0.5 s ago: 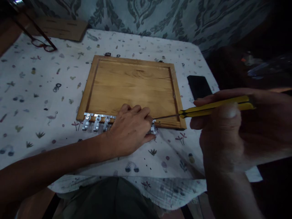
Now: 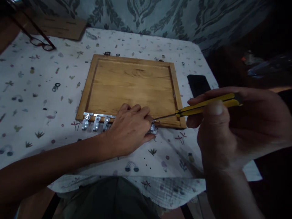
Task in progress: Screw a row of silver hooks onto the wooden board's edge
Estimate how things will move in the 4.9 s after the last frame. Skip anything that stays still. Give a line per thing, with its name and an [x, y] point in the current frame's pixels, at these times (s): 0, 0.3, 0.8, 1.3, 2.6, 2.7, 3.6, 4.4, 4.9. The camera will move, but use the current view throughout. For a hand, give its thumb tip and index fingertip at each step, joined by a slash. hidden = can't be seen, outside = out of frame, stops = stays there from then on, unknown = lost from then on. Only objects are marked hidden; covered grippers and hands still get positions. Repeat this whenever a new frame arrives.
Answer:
yellow and black screwdriver: [199, 108] [198, 112] [198, 115] [198, 114] [195, 114] [193, 112] [195, 112] [197, 120] [217, 119]
right hand: [204, 98]/[203, 94] [193, 107]/[218, 89] [194, 111]/[221, 90] [198, 112]/[224, 90] [181, 118]/[187, 108] [177, 117]/[190, 113] [176, 121]/[185, 99] [166, 124]/[175, 117] [189, 119]/[191, 118]

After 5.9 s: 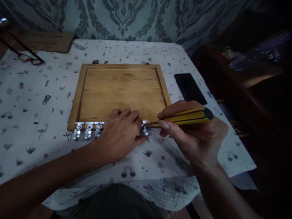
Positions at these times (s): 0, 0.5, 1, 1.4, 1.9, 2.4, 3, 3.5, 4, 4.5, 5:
yellow and black screwdriver: [182, 118] [177, 119] [177, 121] [168, 125] [163, 126] [164, 129] [162, 131] [164, 130] [152, 100] [158, 107] [167, 109]
left hand: [146, 136]/[139, 126] [146, 136]/[138, 126] [147, 135]/[139, 126] [146, 136]/[140, 124] [146, 135]/[140, 124] [146, 135]/[141, 124] [143, 134]/[142, 123] [179, 129]/[167, 129] [159, 80]/[148, 83] [161, 106]/[160, 99] [171, 112]/[177, 105]
right hand: [157, 121]/[162, 117] [154, 126]/[159, 123] [155, 124]/[162, 126] [162, 120]/[161, 129] [156, 126]/[155, 132] [157, 131]/[155, 135] [155, 133]/[151, 135] [159, 134]/[156, 137] [148, 144]/[157, 132] [150, 138]/[155, 132] [151, 137]/[154, 132]

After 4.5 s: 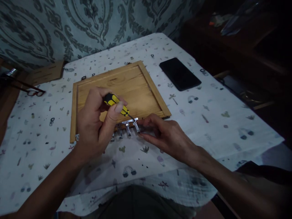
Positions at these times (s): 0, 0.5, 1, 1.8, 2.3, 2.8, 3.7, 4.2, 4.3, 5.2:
yellow and black screwdriver: [120, 107] [125, 107] [128, 103] [127, 104] [124, 105] hidden hidden [145, 116] [141, 115] hidden
left hand: [120, 105]/[120, 99] [129, 108]/[133, 101] [132, 104]/[139, 92] [131, 69]/[134, 80] [133, 70]/[132, 73] [127, 82]/[135, 78] [143, 94]/[148, 91] [146, 81]/[155, 94] [139, 76]/[152, 94] [176, 76]/[175, 95]

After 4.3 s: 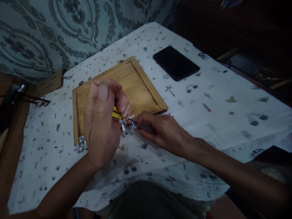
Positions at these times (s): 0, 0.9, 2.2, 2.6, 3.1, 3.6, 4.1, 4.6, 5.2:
yellow and black screwdriver: [116, 114] hidden [127, 115] [123, 112] [118, 109] [117, 98] [107, 100] hidden hidden
left hand: [108, 78]/[123, 93] [134, 73]/[141, 91] [113, 86]/[117, 83] [120, 87]/[123, 84] [129, 68]/[129, 80] [146, 75]/[150, 93] [123, 44]/[134, 90] [126, 69]/[127, 84] [128, 73]/[144, 86]

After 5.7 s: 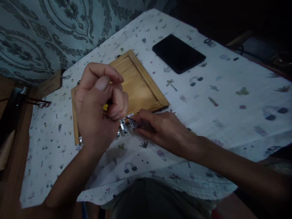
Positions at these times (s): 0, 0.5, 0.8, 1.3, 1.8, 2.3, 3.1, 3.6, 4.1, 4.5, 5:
yellow and black screwdriver: [106, 107] [101, 105] [97, 104] [109, 106] [110, 103] [108, 105] [74, 101] [110, 116] [114, 115] [109, 108] [117, 110]
left hand: [110, 73]/[120, 87] [110, 77]/[115, 88] [110, 80]/[110, 93] [104, 69]/[116, 93] [117, 79]/[126, 97] [103, 68]/[120, 87] [97, 71]/[114, 98] [104, 78]/[112, 87] [108, 78]/[119, 90] [117, 75]/[127, 84] [105, 58]/[111, 79]

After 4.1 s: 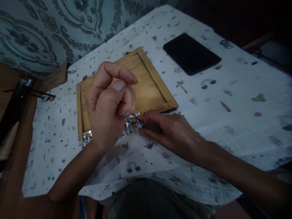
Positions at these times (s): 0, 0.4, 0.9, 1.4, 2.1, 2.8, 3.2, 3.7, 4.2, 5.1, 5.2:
yellow and black screwdriver: [130, 114] [124, 107] [131, 109] [135, 115] [133, 115] [132, 115] [118, 105] [136, 121] [137, 118] [115, 109] [116, 110]
left hand: [126, 74]/[139, 87] [137, 72]/[148, 81] [124, 52]/[130, 76] [147, 66]/[155, 81] [136, 61]/[149, 80] [128, 61]/[142, 75] unknown

